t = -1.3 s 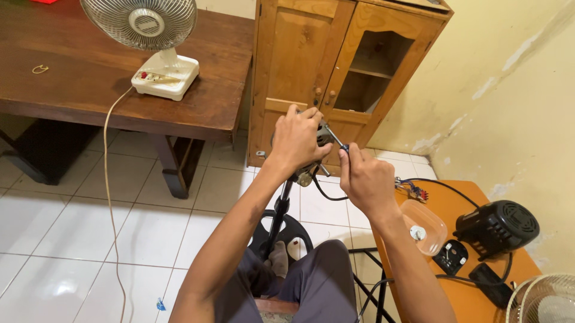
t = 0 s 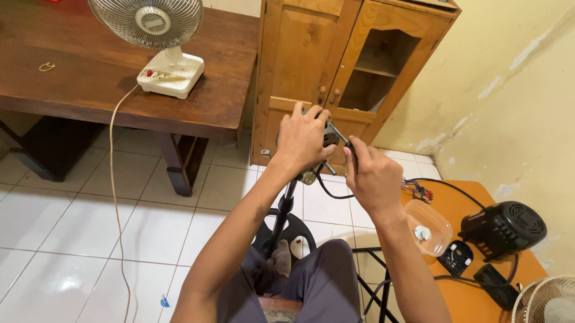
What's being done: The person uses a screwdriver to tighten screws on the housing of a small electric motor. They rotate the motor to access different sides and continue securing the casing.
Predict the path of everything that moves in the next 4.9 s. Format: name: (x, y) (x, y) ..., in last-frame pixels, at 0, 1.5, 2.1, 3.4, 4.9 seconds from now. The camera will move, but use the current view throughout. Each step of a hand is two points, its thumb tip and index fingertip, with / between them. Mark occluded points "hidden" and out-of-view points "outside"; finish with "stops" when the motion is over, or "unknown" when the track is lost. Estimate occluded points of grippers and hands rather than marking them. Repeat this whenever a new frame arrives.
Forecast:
black-handled screwdriver: (348, 144) (350, 145) (352, 147) (326, 156) (335, 162)
grey metal fan motor on a stand: (325, 137) (328, 136) (328, 137) (309, 136) (311, 139)
left hand: (332, 148)/(325, 117) (332, 149)/(324, 117) (332, 147)/(326, 118) (311, 155)/(288, 120) (315, 163)/(293, 131)
right hand: (347, 149)/(351, 140) (347, 147)/(354, 156) (349, 143)/(351, 154) (323, 163)/(333, 150) (335, 169)/(340, 153)

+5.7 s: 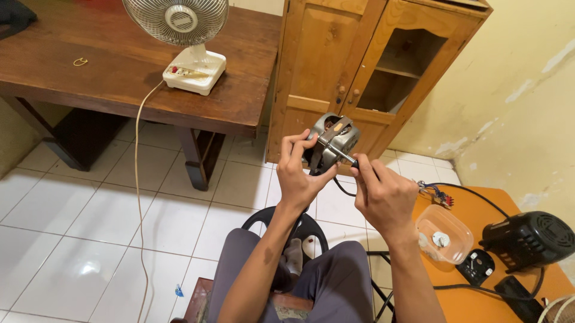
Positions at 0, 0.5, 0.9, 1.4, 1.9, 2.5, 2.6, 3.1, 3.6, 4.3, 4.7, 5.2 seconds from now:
black-handled screwdriver: (354, 162) (356, 165) (357, 164) (352, 166) (351, 164) (375, 175) (391, 179) (429, 200) (479, 233) (475, 242) stops
grey metal fan motor on a stand: (332, 139) (334, 140) (335, 140) (334, 142) (334, 142) (339, 142) (339, 144) (346, 146) stops
left hand: (335, 165)/(316, 138) (336, 166)/(317, 141) (336, 165)/(318, 130) (336, 167)/(320, 136) (335, 167)/(320, 135) (330, 159)/(316, 121) (323, 149)/(315, 122) (409, 200)/(414, 185) (446, 226)/(452, 218) (448, 249)/(449, 243) (436, 237)/(436, 236) (443, 252)/(449, 252)
right hand: (355, 169)/(359, 156) (356, 166)/(357, 160) (353, 166)/(360, 158) (348, 170)/(353, 160) (351, 165)/(351, 160) (374, 178)/(374, 174) (389, 180)/(387, 177) (430, 201)/(428, 195) (478, 239)/(477, 229) (468, 246)/(470, 241) (473, 248)/(469, 243) (473, 248)/(469, 244)

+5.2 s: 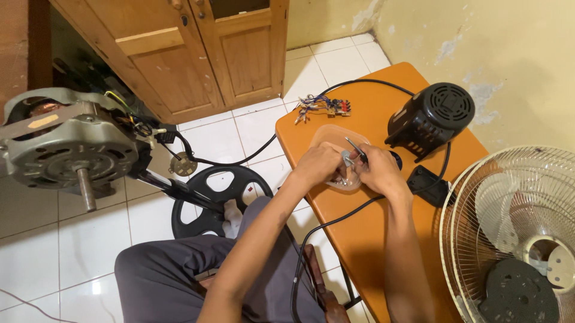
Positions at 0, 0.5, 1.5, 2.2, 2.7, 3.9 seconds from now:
black-handled screwdriver: (362, 154) (363, 153) (328, 174) (178, 219) (190, 205) (186, 213)
small metal screw: hidden hidden (292, 173) (148, 215) hidden (158, 212)
left hand: (336, 176)/(341, 174) (340, 171)/(342, 169) (280, 177)/(284, 165) (136, 220)/(143, 207) (155, 203)/(165, 189) (169, 213)/(157, 185)
right hand: (360, 162)/(357, 158) (361, 163)/(358, 157) (302, 175)/(304, 165) (154, 225)/(157, 216) (166, 207)/(167, 197) (164, 215)/(161, 204)

